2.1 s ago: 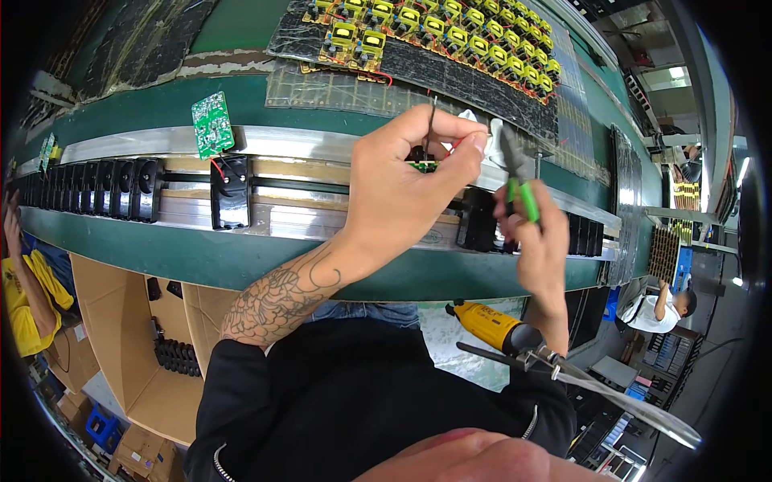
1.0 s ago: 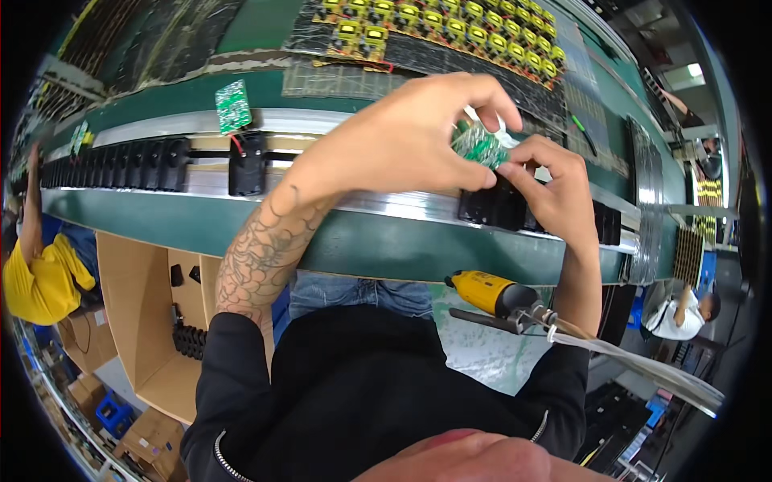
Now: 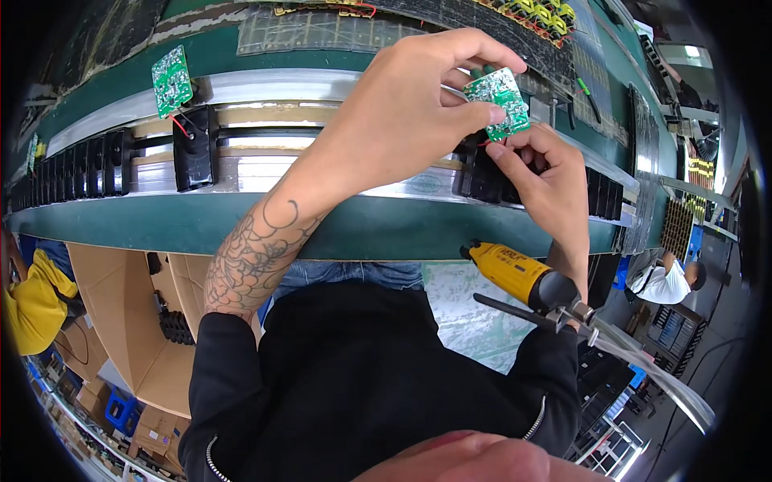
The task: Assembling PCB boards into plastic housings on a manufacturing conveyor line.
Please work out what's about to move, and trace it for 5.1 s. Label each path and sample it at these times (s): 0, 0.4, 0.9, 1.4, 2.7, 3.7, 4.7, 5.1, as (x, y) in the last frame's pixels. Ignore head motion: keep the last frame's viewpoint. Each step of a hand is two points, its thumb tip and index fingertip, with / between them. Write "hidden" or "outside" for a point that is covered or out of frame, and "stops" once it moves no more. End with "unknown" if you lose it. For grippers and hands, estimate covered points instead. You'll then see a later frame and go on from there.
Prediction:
yellow pneumatic crimping tool: (521, 276) (521, 276) (521, 276) (521, 276) (555, 163) (512, 292) stops
green circuit board: (498, 104) (496, 104) (487, 105) (476, 109) (472, 106) (465, 94) (490, 97) (503, 102)
left hand: (486, 115)/(510, 77) (478, 118)/(502, 79) (469, 119)/(494, 83) (461, 121)/(483, 88) (464, 117)/(486, 80) (451, 101)/(469, 67) (470, 95)/(495, 68) (481, 107)/(507, 79)
right hand: (495, 156)/(499, 155) (497, 153)/(499, 154) (493, 153)/(499, 153) (551, 258)/(550, 231) (526, 150)/(554, 120) (539, 244)/(540, 210) (488, 143)/(489, 135) (487, 147)/(492, 143)

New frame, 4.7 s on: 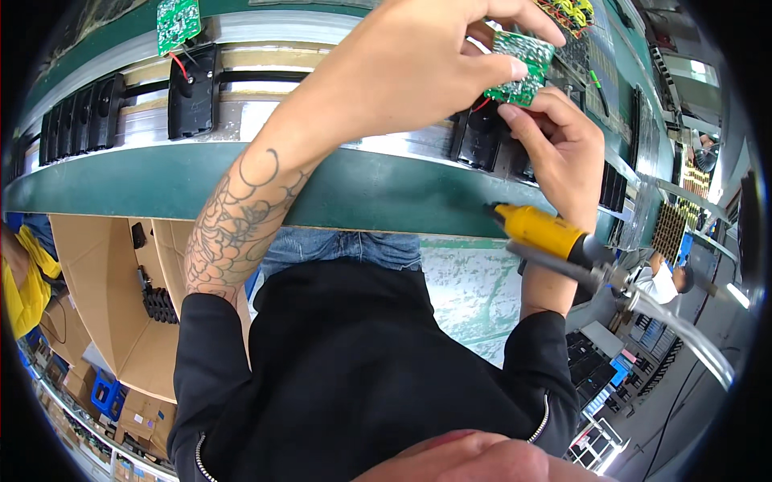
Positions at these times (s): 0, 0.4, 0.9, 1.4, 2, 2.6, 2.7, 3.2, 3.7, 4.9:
yellow pneumatic crimping tool: (549, 235) (549, 235) (549, 235) (508, 277) (581, 146) (580, 145) (582, 146) (583, 148) (561, 234) (553, 246)
green circuit board: (519, 69) (532, 75) (524, 87) (521, 84) (525, 82) (526, 84) (527, 85) (527, 86) (503, 71) (269, 6)
left hand: (504, 61)/(529, 40) (516, 74)/(541, 52) (513, 79)/(539, 54) (510, 83)/(530, 58) (501, 86)/(523, 64) (498, 81)/(520, 61) (498, 83)/(520, 64) (499, 85)/(519, 62) (496, 72)/(505, 46) (335, 179)/(350, 139)
right hand: (510, 116)/(512, 108) (509, 120)/(514, 116) (519, 128)/(516, 111) (489, 298)/(496, 267) (557, 116)/(600, 91) (556, 117)/(592, 95) (556, 117)/(595, 97) (558, 123)/(598, 100) (541, 273)/(600, 205) outside

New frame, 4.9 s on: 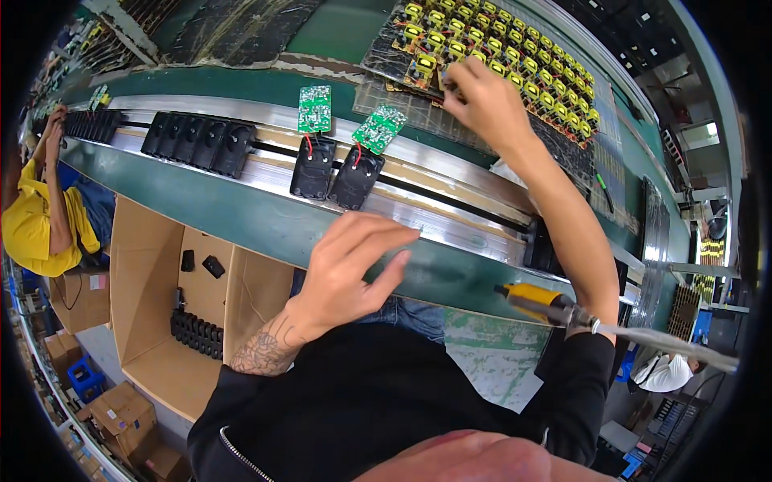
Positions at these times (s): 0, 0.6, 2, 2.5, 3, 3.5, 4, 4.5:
yellow pneumatic crimping tool: (540, 302) (540, 302) (540, 302) (540, 302) (540, 302) (511, 316) (546, 226) (546, 227)
green circuit board: (449, 75) (516, 179) (534, 189) (529, 193) (503, 185) (499, 178) stops
row of black plastic housings: (564, 257) (584, 264) (576, 248) stops
left hand: (399, 251)/(414, 225) (517, 177)/(518, 152) (523, 195)/(535, 166) (518, 198)/(529, 170) (493, 190)/(498, 160) (489, 184)/(489, 155) (484, 185)/(485, 151) unknown
right hand: (458, 92)/(455, 71) (618, 265)/(626, 263) (506, 217)/(505, 205) (504, 216)/(504, 208) (521, 220)/(526, 200) (496, 338)/(505, 299) (538, 224)/(565, 189) (534, 224)/(560, 191)

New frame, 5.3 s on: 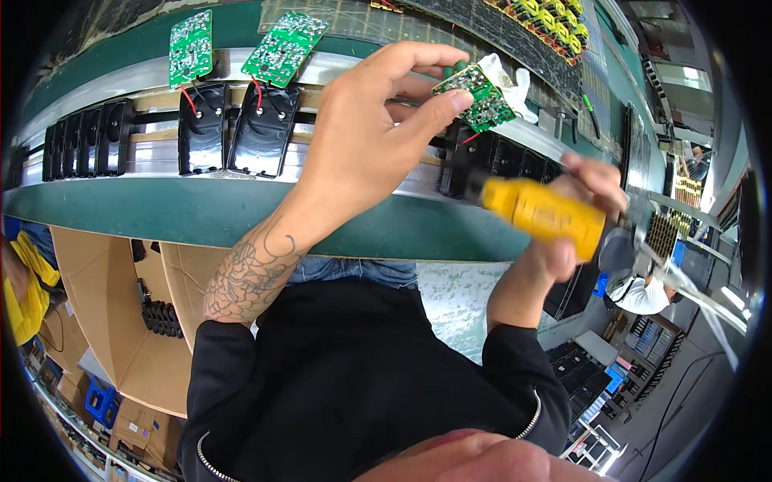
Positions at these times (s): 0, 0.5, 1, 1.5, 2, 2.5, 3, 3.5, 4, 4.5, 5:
yellow pneumatic crimping tool: (549, 216) (466, 372) (466, 372) (466, 372) (475, 321) (563, 173) (552, 159) (554, 165) (559, 167) (505, 311) (505, 311)
green circuit board: (475, 98) (472, 102) (472, 108) (474, 113) (474, 118) (475, 117) (478, 115) (479, 116) (477, 116) (480, 99) (303, 60)
black plastic housing: (462, 165) (462, 165) (462, 165) (462, 165) (462, 165) (462, 165) (462, 165) (462, 165) (462, 165) (467, 149) (299, 119)
left hand: (453, 107)/(452, 62) (459, 105)/(467, 63) (455, 108)/(471, 69) (458, 114)/(475, 74) (458, 119)/(477, 82) (458, 117)/(475, 80) (460, 117)/(471, 89) (456, 118)/(476, 81) (457, 115)/(474, 79) (459, 200)/(474, 174) (317, 181)/(318, 139)
right hand: (558, 235)/(575, 164) (496, 149)/(495, 134) (482, 147)/(492, 145) (482, 153)/(490, 150) (524, 325)/(496, 317) (558, 153)/(598, 126) (536, 137)/(570, 111) (541, 141)/(574, 117) (543, 140)/(589, 127) (520, 345)/(532, 262) (460, 18)/outside

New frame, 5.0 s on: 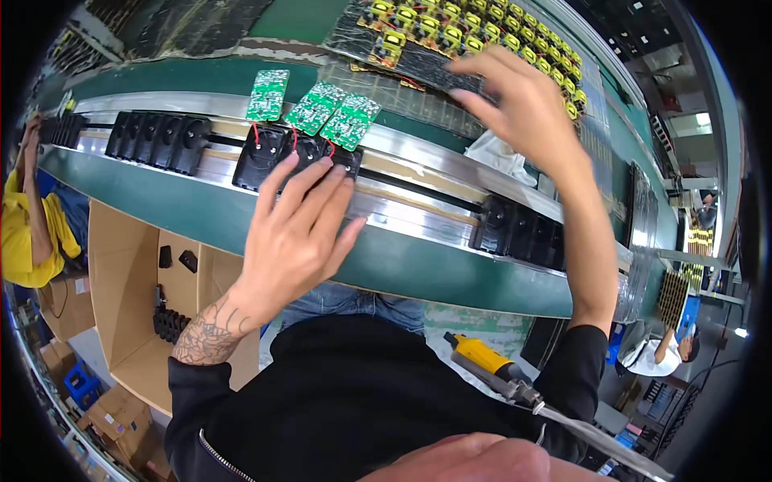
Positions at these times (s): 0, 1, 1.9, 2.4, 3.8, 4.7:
green circuit board: hidden (519, 133) (545, 181) (529, 184) (517, 180) (506, 176)
left hand: (348, 217)/(353, 183) (524, 148)/(523, 136) (533, 189)/(530, 161) (518, 190)/(519, 164) (508, 191)/(499, 165) (495, 184)/(498, 151)
right hand: (467, 96)/(462, 72) (539, 234)/(555, 216) (511, 214)/(511, 205) (513, 218)/(508, 215) (510, 213)/(506, 209) (548, 273)/(559, 237)

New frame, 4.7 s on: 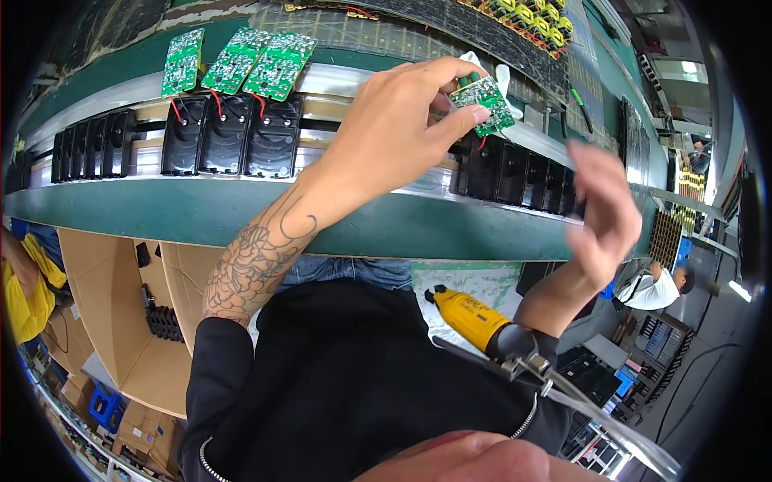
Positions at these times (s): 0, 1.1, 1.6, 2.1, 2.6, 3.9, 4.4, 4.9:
yellow pneumatic crimping tool: (480, 325) (539, 166) (534, 165) (549, 197) (500, 272) (530, 249) stops
green circuit board: (482, 106) (464, 103) (463, 103) (466, 104) (463, 97) (492, 124) stops
black plastic housing: (478, 167) (478, 167) (478, 167) (480, 183) (442, 163) (464, 179) stops
left hand: (469, 118)/(469, 77) (448, 117)/(456, 78) (449, 117)/(455, 78) (451, 119)/(458, 78) (454, 114)/(471, 69) (467, 137)/(494, 96) (465, 140)/(491, 98) (463, 140)/(487, 98)
right hand: (545, 221)/(556, 179) (512, 155)/(546, 121) (507, 157)/(541, 120) (528, 202)/(579, 157) (485, 302)/(506, 240) (488, 152)/(496, 153) stops

